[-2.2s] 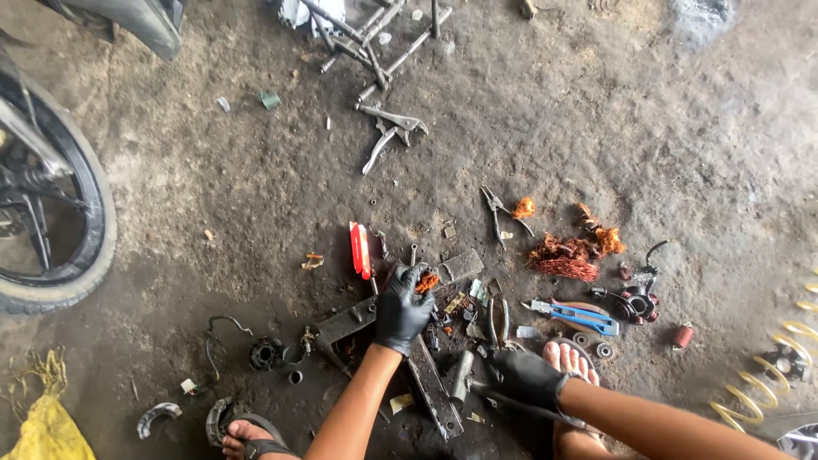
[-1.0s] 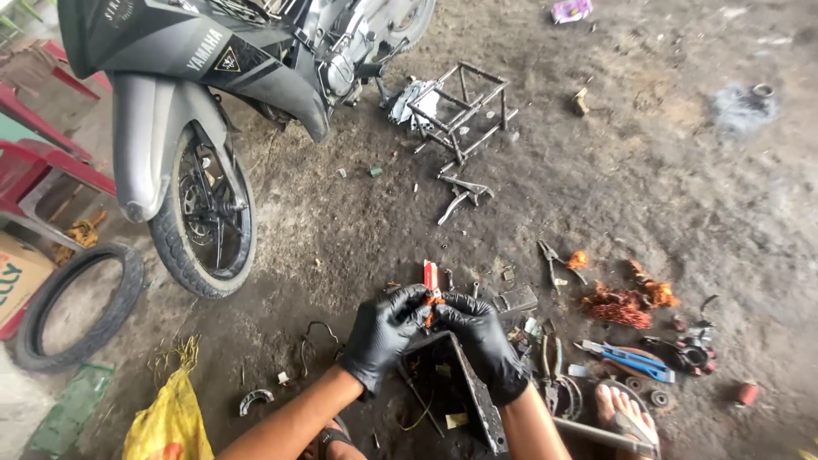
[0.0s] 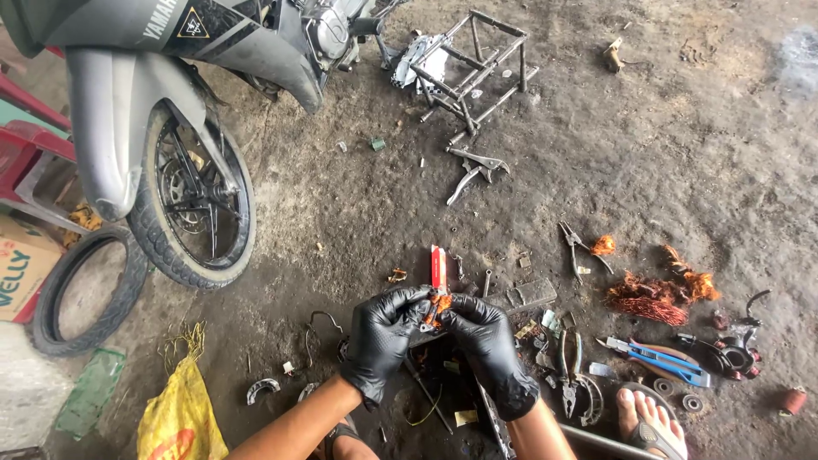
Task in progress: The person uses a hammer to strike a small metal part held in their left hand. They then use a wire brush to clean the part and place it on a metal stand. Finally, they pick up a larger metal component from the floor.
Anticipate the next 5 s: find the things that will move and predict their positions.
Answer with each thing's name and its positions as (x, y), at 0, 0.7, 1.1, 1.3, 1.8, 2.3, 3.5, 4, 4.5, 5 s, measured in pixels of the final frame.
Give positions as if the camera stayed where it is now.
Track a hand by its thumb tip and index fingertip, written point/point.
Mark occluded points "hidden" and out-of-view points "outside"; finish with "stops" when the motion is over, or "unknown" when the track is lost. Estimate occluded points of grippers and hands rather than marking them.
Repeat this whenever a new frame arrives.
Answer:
small metal coil core: (433, 309) (432, 303) (428, 307) (426, 304) (419, 314) (416, 315) (418, 314) (415, 311) (419, 308) (418, 316)
small copper wire winding: (438, 307) (435, 301) (431, 304) (429, 307) (425, 315) (423, 316) (423, 317) (421, 312) stops
left hand: (425, 305)/(429, 290) (427, 312)/(428, 285) (416, 312)/(422, 288) (424, 320)/(425, 291) (413, 325)/(421, 301) (410, 328)/(417, 300) (422, 330)/(416, 302) (411, 310)/(414, 294) (415, 313)/(416, 295) (415, 317)/(417, 299)
right hand: (446, 317)/(442, 302) (438, 312)/(433, 302) (437, 314)/(432, 304) (432, 315)/(429, 305) (430, 322)/(426, 314) (426, 323)/(424, 311) (428, 335)/(423, 322) (428, 319)/(431, 306) (425, 316)/(427, 295) (431, 316)/(431, 304)

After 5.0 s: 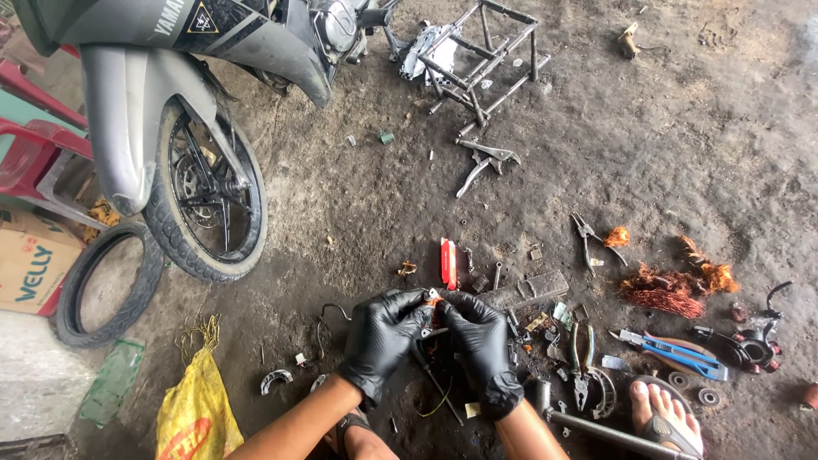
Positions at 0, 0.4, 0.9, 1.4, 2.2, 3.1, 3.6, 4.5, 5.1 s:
left hand: (427, 309)/(428, 291) (429, 313)/(431, 291) (424, 311)/(427, 293) (419, 307)/(423, 290) (422, 306)/(424, 294) (419, 307)/(422, 288) (418, 312)/(423, 297) (425, 322)/(429, 298) (434, 331)/(435, 303)

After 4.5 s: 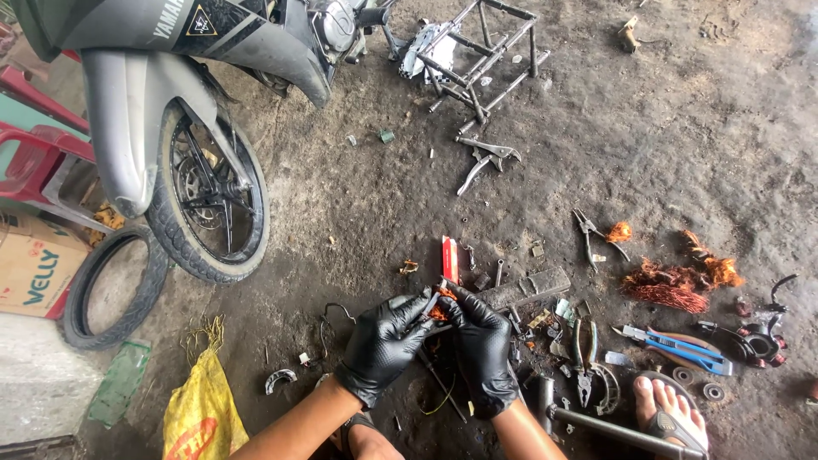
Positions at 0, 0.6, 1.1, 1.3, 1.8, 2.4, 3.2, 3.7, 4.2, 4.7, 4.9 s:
right hand: (455, 303)/(447, 284) (448, 309)/(449, 295) (453, 306)/(453, 294) (455, 303)/(453, 292) (447, 301)/(441, 288) (444, 303)/(443, 286) (450, 301)/(449, 285) (438, 303)/(437, 289) (434, 320)/(431, 301) (437, 314)/(432, 303) (441, 313)/(434, 299)

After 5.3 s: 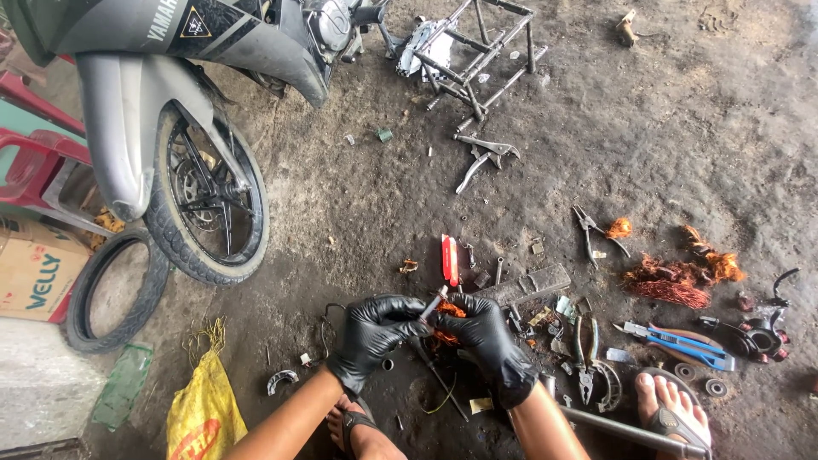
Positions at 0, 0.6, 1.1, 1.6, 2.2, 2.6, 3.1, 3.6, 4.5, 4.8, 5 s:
left hand: (424, 329)/(421, 307) (407, 301)/(413, 290) (418, 315)/(412, 290) (420, 317)/(419, 284) (423, 315)/(423, 285) (422, 320)/(429, 287) (421, 321)/(426, 287) (433, 326)/(420, 275) (436, 327)/(432, 308) (437, 326)/(432, 311) (422, 316)/(420, 300)
right hand: (434, 319)/(431, 308) (437, 310)/(431, 302) (436, 309)/(431, 304) (434, 315)/(431, 310) (451, 299)/(440, 291) (445, 300)/(437, 300) (447, 300)/(436, 300) (451, 298)/(437, 299) (441, 305)/(442, 291) (442, 304)/(441, 292) (448, 301)/(450, 291)

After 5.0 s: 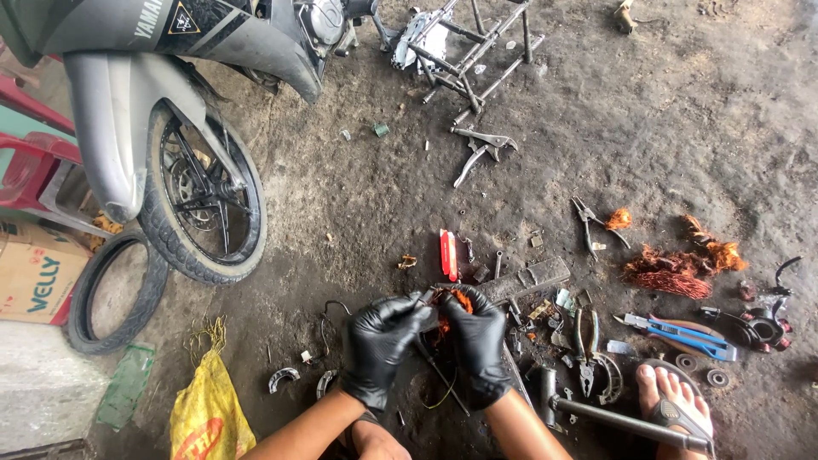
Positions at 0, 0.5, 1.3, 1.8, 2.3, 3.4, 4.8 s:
small metal coil core: (423, 299) (412, 286) (430, 293) (420, 286) (419, 286) (454, 346) (559, 338)
small copper wire winding: (456, 307) (450, 309) (450, 315) (443, 317) (446, 318) hidden hidden
left hand: (420, 315)/(418, 299) (396, 297)/(396, 284) (416, 315)/(418, 300) (408, 309)/(404, 291) (408, 307)/(405, 292) (448, 352)/(448, 346) (428, 273)/(428, 275)
right hand: (447, 299)/(449, 288) (451, 297)/(447, 291) (444, 298)/(442, 287) (433, 301)/(432, 293) (439, 294)/(434, 294) (545, 257)/(537, 277) (483, 269)/(422, 295)

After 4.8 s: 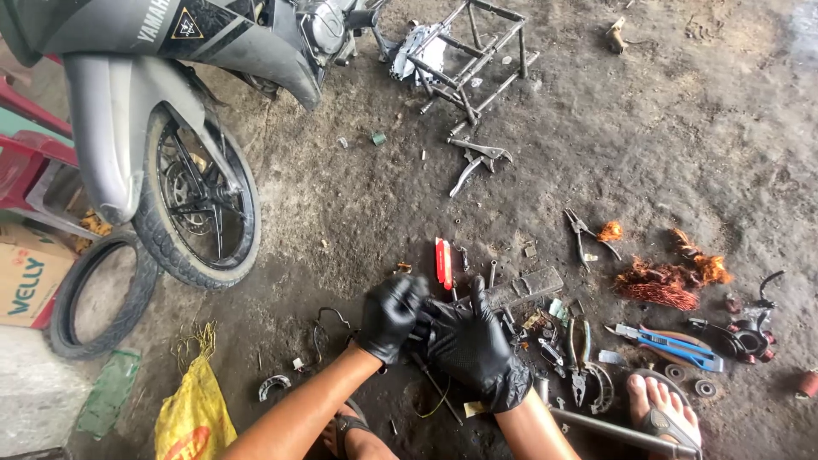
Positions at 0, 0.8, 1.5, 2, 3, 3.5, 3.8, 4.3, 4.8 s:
small copper wire winding: hidden (394, 302) (431, 316) (455, 325) (479, 298) (444, 312) (445, 319) (443, 309) (433, 300)
left hand: (421, 283)/(420, 285) (392, 261)/(409, 281) (387, 261)/(392, 300) (413, 293)/(432, 278) (441, 310)/(440, 287) (437, 323)/(450, 296) (437, 319)/(452, 301) (445, 319)/(451, 289) (438, 309)/(439, 278)
right hand: (475, 280)/(414, 304) (449, 297)/(433, 279) (444, 301)/(435, 286) (475, 285)/(448, 291) (504, 275)/(479, 275) (450, 290)/(425, 297) (456, 303)/(438, 317) (449, 296)/(431, 297) (455, 307)/(435, 308)

